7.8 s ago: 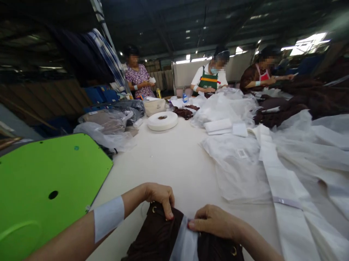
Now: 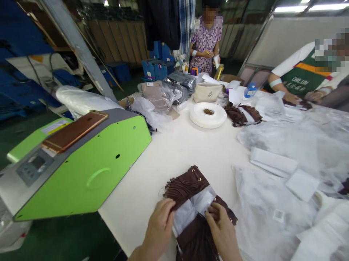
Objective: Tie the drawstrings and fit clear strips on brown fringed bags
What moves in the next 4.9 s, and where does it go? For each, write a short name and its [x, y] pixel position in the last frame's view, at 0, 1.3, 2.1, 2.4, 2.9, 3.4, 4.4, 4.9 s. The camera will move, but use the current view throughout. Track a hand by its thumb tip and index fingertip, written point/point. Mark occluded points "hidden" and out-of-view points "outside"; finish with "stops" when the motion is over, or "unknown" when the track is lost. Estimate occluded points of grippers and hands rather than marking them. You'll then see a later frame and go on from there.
left hand: [171, 213]/[174, 204] [192, 211]/[189, 208] [198, 198]/[195, 200] [197, 201]/[196, 202] [190, 211]/[191, 206] [189, 207]/[186, 204] [181, 207]/[187, 209] [187, 203]/[188, 206]
right hand: [210, 209]/[212, 204] [200, 207]/[199, 206] [202, 203]/[198, 208] [202, 202]/[199, 208] [203, 204]/[199, 207] [200, 204]/[200, 208] [194, 212]/[190, 204] [192, 209]/[189, 207]

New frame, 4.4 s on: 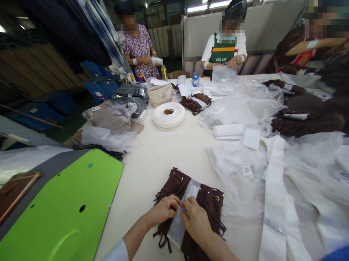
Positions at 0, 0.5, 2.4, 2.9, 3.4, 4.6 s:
brown fringed bag with clear strip: [188, 212] [187, 210] hidden [188, 204] [187, 212] [184, 213]
left hand: [173, 217]/[178, 216] [177, 209]/[179, 211] unknown
right hand: [186, 213]/[181, 208] [184, 211]/[181, 212] outside outside unknown

